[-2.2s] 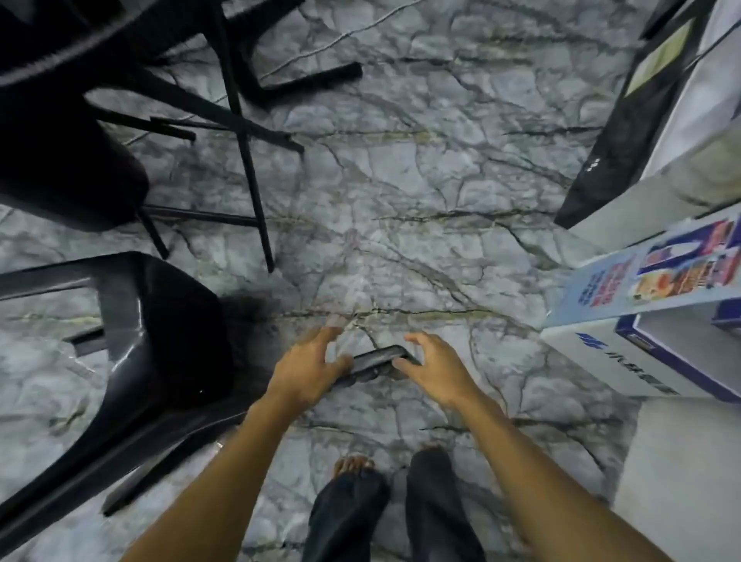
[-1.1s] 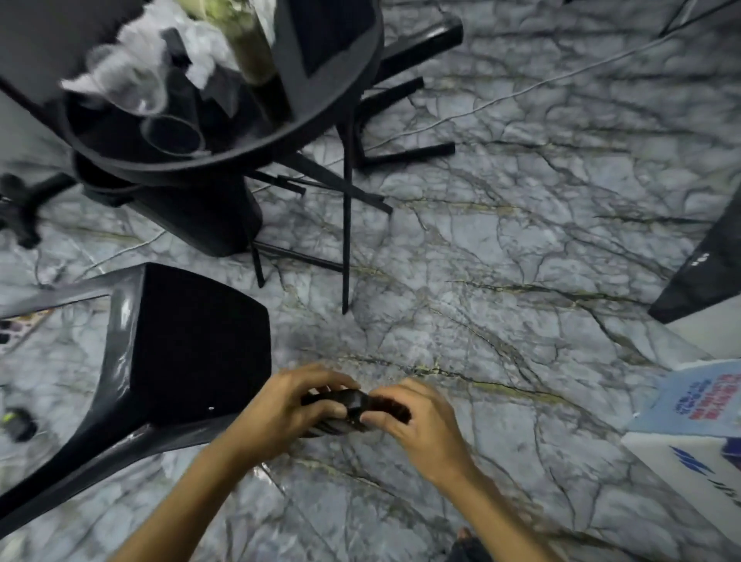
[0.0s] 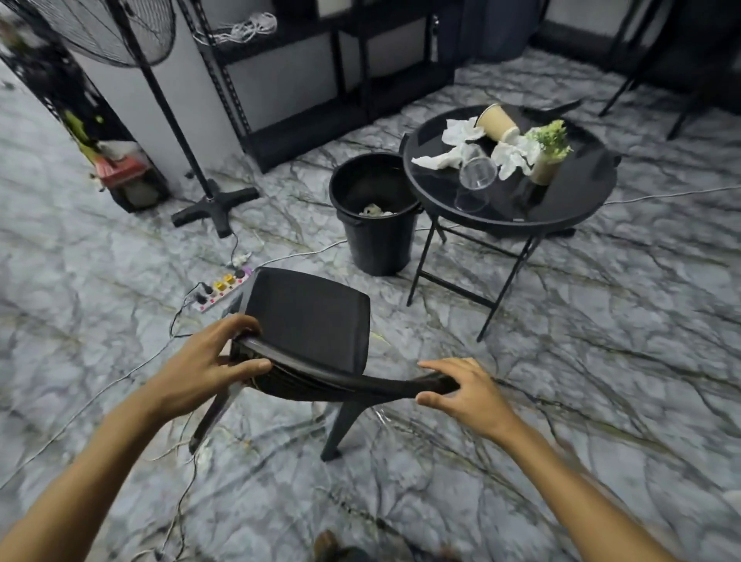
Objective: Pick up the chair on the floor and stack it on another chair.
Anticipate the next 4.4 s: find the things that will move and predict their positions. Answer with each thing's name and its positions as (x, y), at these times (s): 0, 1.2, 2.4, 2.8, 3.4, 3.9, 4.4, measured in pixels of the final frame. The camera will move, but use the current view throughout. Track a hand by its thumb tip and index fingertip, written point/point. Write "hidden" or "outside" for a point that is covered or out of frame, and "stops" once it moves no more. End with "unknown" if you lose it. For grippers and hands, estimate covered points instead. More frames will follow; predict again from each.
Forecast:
black plastic chair: (307, 342) (161, 322) (412, 247) (406, 256) (386, 271) (391, 287) (417, 301)
left hand: (267, 363)/(263, 334) (92, 356)/(102, 340) (358, 233)/(360, 232) (337, 250)/(339, 250) (326, 263)/(334, 259) (330, 272)/(337, 263) (437, 341)/(448, 325)
right hand: (419, 396)/(416, 365) (248, 360)/(268, 319) (475, 285)/(495, 285) (440, 296)/(462, 296) (429, 310)/(450, 312) (435, 323)/(455, 313) (563, 426)/(570, 408)

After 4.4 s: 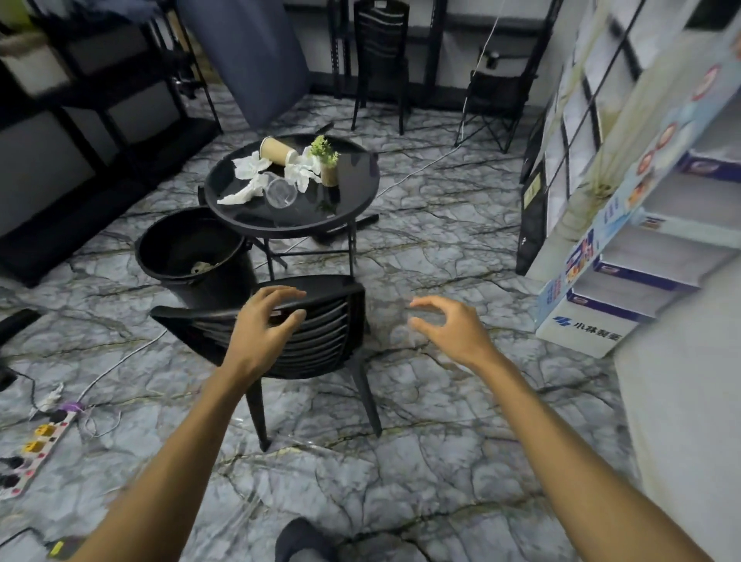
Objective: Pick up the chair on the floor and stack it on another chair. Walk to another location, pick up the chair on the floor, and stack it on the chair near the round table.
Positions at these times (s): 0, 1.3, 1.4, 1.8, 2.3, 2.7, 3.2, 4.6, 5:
left hand: (305, 310)/(307, 298) (477, 224)/(468, 232) (475, 212)/(466, 218) (464, 162)/(457, 169) (446, 117)/(440, 125) (432, 92)/(429, 98) (391, 73)/(389, 80) (274, 69)/(276, 78) (242, 78)/(246, 85)
right hand: (410, 317)/(409, 307) (542, 228)/(543, 233) (540, 213)/(540, 219) (521, 160)/(522, 167) (491, 114)/(491, 118) (466, 83)/(466, 87) (414, 58)/(415, 62) (255, 58)/(255, 62) (209, 72)/(210, 77)

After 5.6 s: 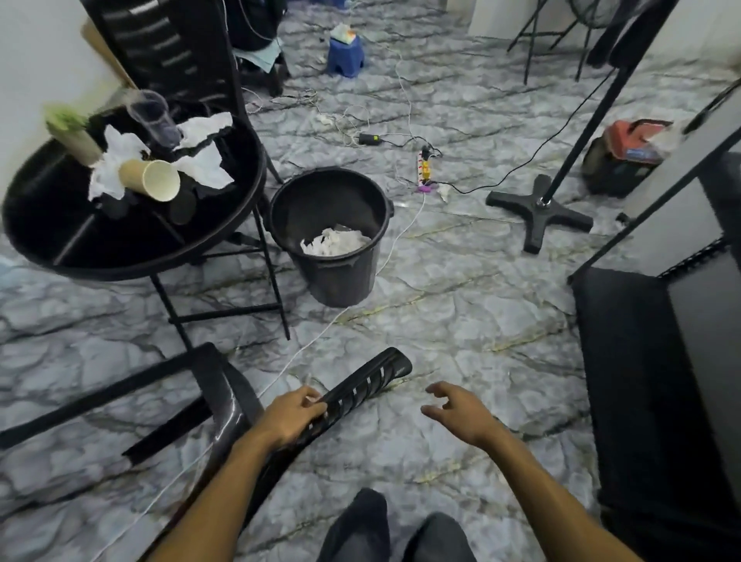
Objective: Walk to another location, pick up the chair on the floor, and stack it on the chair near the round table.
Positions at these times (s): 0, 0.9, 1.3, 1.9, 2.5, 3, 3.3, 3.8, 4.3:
black plastic chair: (243, 417) (248, 410) (246, 413) (240, 415) (186, 463) (88, 516) (42, 547) outside outside
left hand: (327, 404)/(323, 399) (356, 363)/(346, 360) (361, 363)/(355, 366) (370, 369)/(363, 360) (308, 460)/(301, 433) outside/(144, 546) outside outside outside
right hand: (422, 408)/(428, 391) (379, 350)/(376, 341) (380, 359)/(377, 353) (374, 365)/(370, 354) (331, 430)/(328, 423) outside/(134, 523) outside outside outside

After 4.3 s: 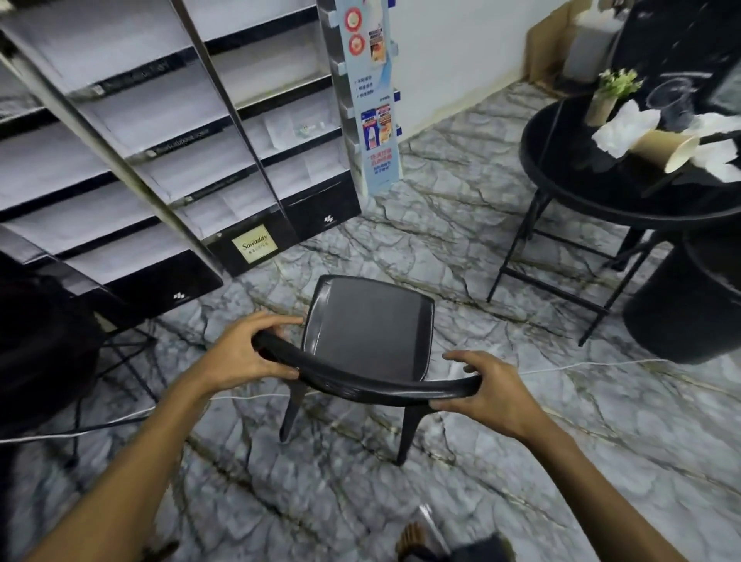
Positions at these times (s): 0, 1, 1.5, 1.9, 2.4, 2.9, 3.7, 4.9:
black plastic chair: (368, 348) (357, 354) (381, 342) (473, 323) (569, 304) (558, 302) (544, 318) (547, 318)
left hand: (301, 376)/(308, 319) (259, 382)/(262, 361) (304, 339)/(304, 318) (454, 274)/(441, 259) (576, 232)/(559, 223) (547, 223)/(541, 215) (526, 248)/(518, 241) (536, 249)/(528, 250)
right hand: (430, 406)/(439, 356) (404, 376)/(420, 367) (462, 351)/(469, 332) (653, 318)/(642, 311) outside (706, 267)/(717, 267) (667, 310)/(692, 286) (680, 323)/(683, 313)

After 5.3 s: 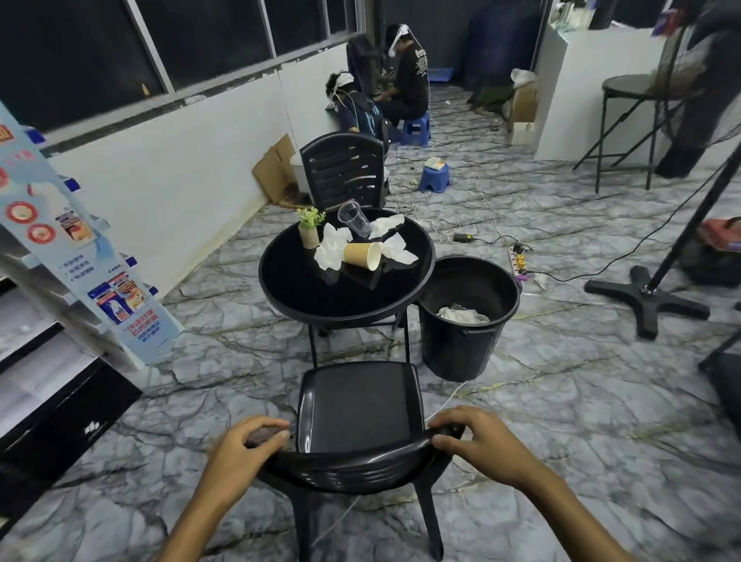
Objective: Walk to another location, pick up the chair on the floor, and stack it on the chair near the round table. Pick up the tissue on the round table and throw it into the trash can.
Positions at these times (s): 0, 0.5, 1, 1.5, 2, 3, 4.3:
crumpled white tissue: (397, 249) (397, 249) (397, 249) (397, 249) (397, 249) (397, 249) (395, 233)
left hand: (287, 435)/(292, 431) (459, 383)/(464, 381) (513, 302)/(507, 297) (489, 243)/(488, 233) (461, 223)/(451, 214) (405, 235)/(391, 231) (409, 233)/(400, 235)
right hand: (431, 438)/(426, 429) (592, 376)/(584, 371) (614, 288)/(607, 287) (566, 215)/(558, 213) (499, 189)/(491, 187) (400, 219)/(390, 217) (401, 218)/(395, 218)

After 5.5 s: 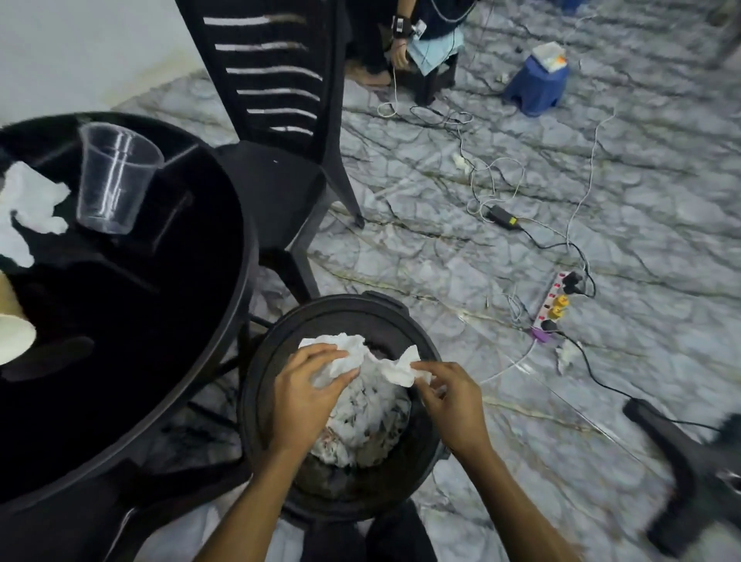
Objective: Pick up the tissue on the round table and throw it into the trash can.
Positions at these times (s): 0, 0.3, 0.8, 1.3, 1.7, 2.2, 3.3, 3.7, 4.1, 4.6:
crumpled white tissue: (336, 353) (318, 375) hidden hidden hidden hidden hidden hidden hidden hidden
long crumpled white tissue: (402, 367) (384, 401) hidden hidden hidden hidden hidden hidden hidden hidden
crumpled white tissue: outside outside outside outside outside outside outside outside (280, 320) (319, 363)
crumpled white tissue: (28, 206) (28, 206) (28, 206) (28, 206) (28, 206) (14, 221) outside (135, 194) (393, 325) (377, 357)
left hand: (356, 373)/(347, 357) (346, 411)/(331, 383) (318, 383)/(304, 351) outside outside outside outside outside (277, 325)/(270, 300) (324, 362)/(319, 345)
right hand: (416, 379)/(410, 367) (389, 411)/(388, 388) (381, 350)/(378, 330) outside outside outside outside (99, 210)/(103, 153) (384, 337)/(394, 296) (372, 363)/(380, 338)

